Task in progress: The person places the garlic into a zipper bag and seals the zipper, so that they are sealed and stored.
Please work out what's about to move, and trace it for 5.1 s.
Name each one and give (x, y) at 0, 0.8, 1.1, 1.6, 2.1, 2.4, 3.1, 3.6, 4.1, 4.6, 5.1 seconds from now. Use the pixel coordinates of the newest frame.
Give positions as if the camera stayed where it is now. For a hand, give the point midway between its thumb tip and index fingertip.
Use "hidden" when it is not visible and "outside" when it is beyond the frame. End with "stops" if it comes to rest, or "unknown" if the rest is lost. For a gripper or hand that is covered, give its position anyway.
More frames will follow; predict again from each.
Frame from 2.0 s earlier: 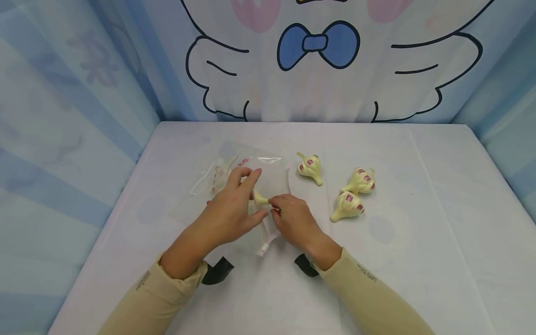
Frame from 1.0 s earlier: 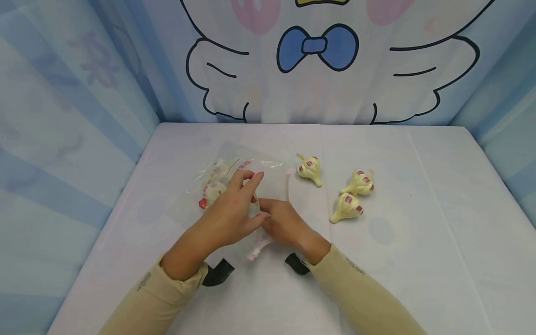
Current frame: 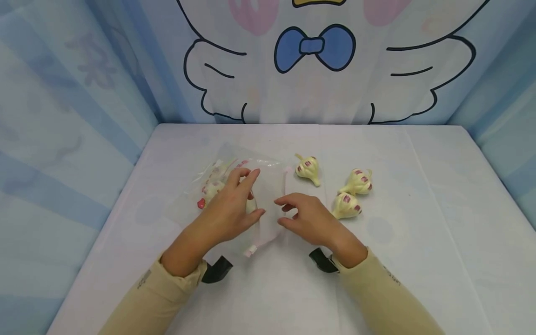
cream garlic bulb with purple marks: (347, 207) (347, 207) (339, 204) (341, 210) (338, 209) (335, 203) (302, 200) (282, 209) (272, 208) (267, 213) (263, 204)
left hand: (263, 192) (262, 187) (262, 187) (255, 183) (255, 182) (256, 182) (256, 182) (255, 182) (257, 182) (261, 183) (262, 184)
right hand: (279, 211) (334, 198) (337, 202) (336, 208) (334, 209) (329, 203) (317, 206) (301, 213) (288, 214) (284, 213) (277, 208)

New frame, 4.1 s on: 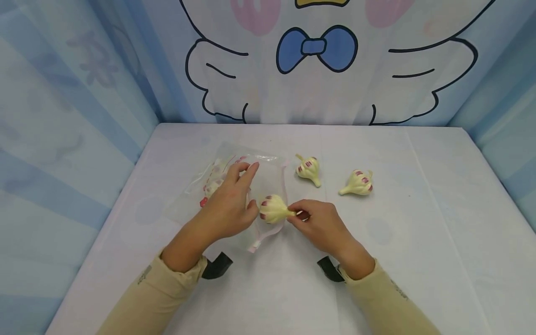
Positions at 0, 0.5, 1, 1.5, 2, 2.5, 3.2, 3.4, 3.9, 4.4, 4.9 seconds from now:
cream garlic bulb with purple marks: (274, 209) (268, 214) (265, 205) (264, 203) (261, 203) hidden hidden hidden hidden hidden hidden
left hand: (258, 182) (262, 184) (264, 184) (263, 185) (264, 185) stops
right hand: (289, 215) (285, 214) (278, 209) (275, 208) (270, 212) (262, 216) (260, 227) (259, 227) (260, 224) (294, 211) (339, 183)

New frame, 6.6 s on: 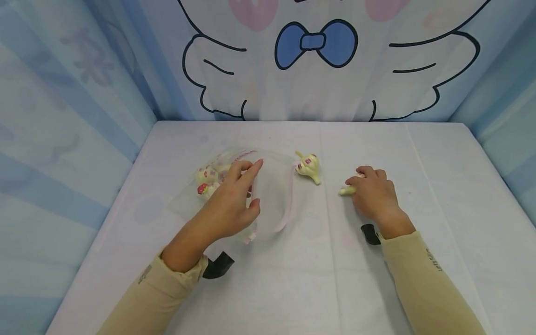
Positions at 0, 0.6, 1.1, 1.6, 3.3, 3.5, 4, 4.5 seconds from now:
cream garlic bulb with purple marks: (351, 189) (349, 186) (348, 185) (342, 188) (311, 185) (311, 186) (296, 192) (278, 194)
right hand: (352, 186) (347, 186) (342, 184) (337, 185) (335, 191) (334, 191) (317, 198) (296, 200)

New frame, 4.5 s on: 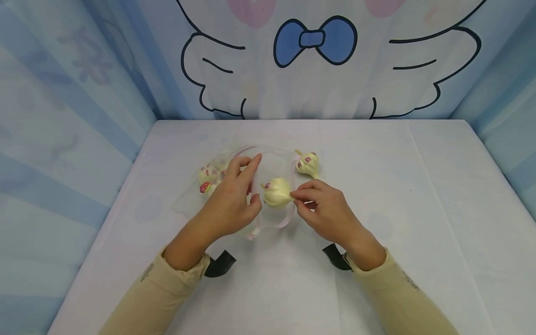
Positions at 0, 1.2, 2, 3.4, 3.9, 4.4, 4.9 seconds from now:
cream garlic bulb with purple marks: (277, 193) (265, 191) (259, 196) hidden (258, 189) stops
right hand: (296, 199) (284, 193) (271, 200) (268, 207) (286, 196) (315, 170) (316, 162)

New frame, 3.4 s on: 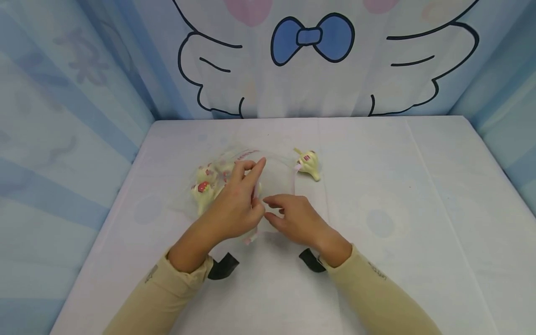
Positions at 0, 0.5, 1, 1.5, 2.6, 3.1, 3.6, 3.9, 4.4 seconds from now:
right hand: (267, 207) (284, 195) (313, 169) (314, 160) (310, 159) (312, 160) (318, 161) (322, 162) (326, 165)

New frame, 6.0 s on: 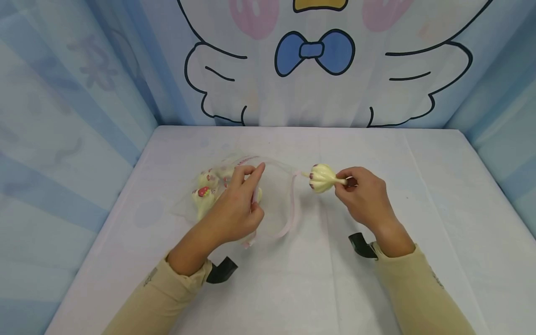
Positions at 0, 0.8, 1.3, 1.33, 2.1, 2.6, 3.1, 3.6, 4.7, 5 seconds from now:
cream garlic bulb with purple marks: (322, 178) (320, 192) (292, 205) (290, 205) (270, 199) (269, 195) (263, 196) (261, 194) (261, 200) (260, 201)
right hand: (339, 182) (341, 200) (313, 214) (311, 214) (282, 206) (282, 195) (277, 195) (269, 193) (268, 204) (266, 208)

